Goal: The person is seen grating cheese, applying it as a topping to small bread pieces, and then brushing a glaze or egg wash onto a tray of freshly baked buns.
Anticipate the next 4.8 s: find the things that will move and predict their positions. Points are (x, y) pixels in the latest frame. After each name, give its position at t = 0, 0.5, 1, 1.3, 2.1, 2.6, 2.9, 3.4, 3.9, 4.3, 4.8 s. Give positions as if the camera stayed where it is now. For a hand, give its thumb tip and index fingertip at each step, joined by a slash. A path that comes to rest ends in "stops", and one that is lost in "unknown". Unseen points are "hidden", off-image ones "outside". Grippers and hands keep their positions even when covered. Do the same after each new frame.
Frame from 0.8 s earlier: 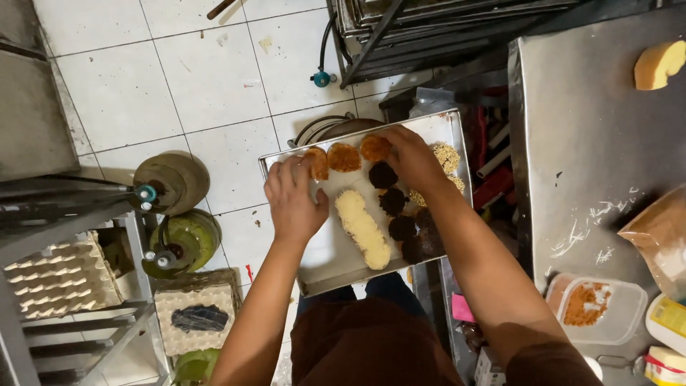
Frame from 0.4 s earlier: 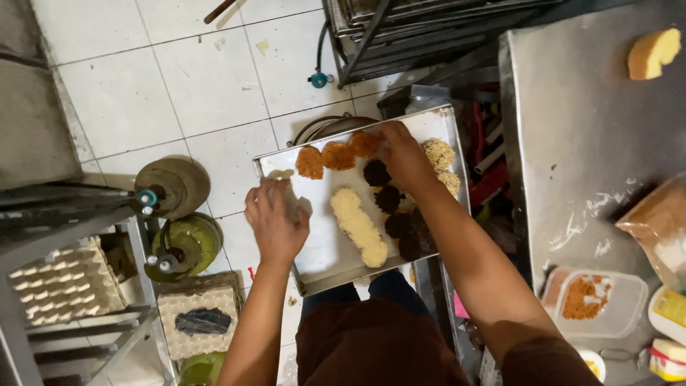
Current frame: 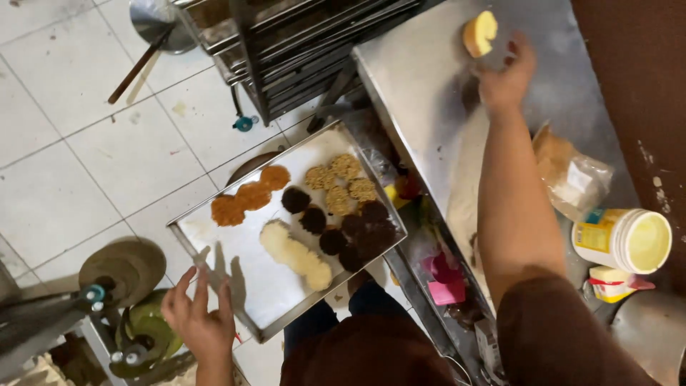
yellow bread piece with floss topping: (480, 33) (508, 97) (574, 279) (606, 285) (586, 281) (574, 279) (572, 258) (563, 277) (339, 324) (238, 271) (232, 230)
left hand: (226, 281)/(203, 264) (350, 268)/(341, 248) (525, 293)/(549, 282) (513, 277)/(532, 254) (483, 306)/(485, 285) (529, 325)/(537, 299) (550, 317)/(561, 294) (523, 323)/(527, 291) (341, 332)/(323, 315) (233, 289)/(217, 261) (215, 225)/(179, 211)
right hand: (475, 67)/(519, 32) (507, 102)/(517, 93) (576, 290)/(583, 273) (614, 296)/(616, 279) (527, 265)/(523, 253) (593, 291)/(583, 260) (566, 268)/(581, 254) (585, 286)/(568, 258) (361, 339)/(355, 292) (249, 287)/(228, 245) (227, 247)/(234, 209)

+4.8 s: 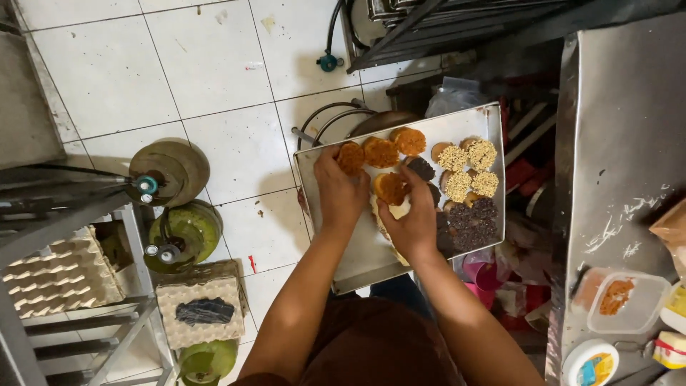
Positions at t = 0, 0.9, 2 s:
yellow bread piece with floss topping: (391, 188) (348, 157) (355, 153)
orange floss-topped bun: (349, 158) (323, 168) (328, 161)
left hand: (361, 174)/(336, 148) (336, 181)/(308, 161) (344, 174)/(318, 154)
right hand: (379, 203)/(404, 167) (345, 165)/(356, 140) (426, 148)/(433, 128)

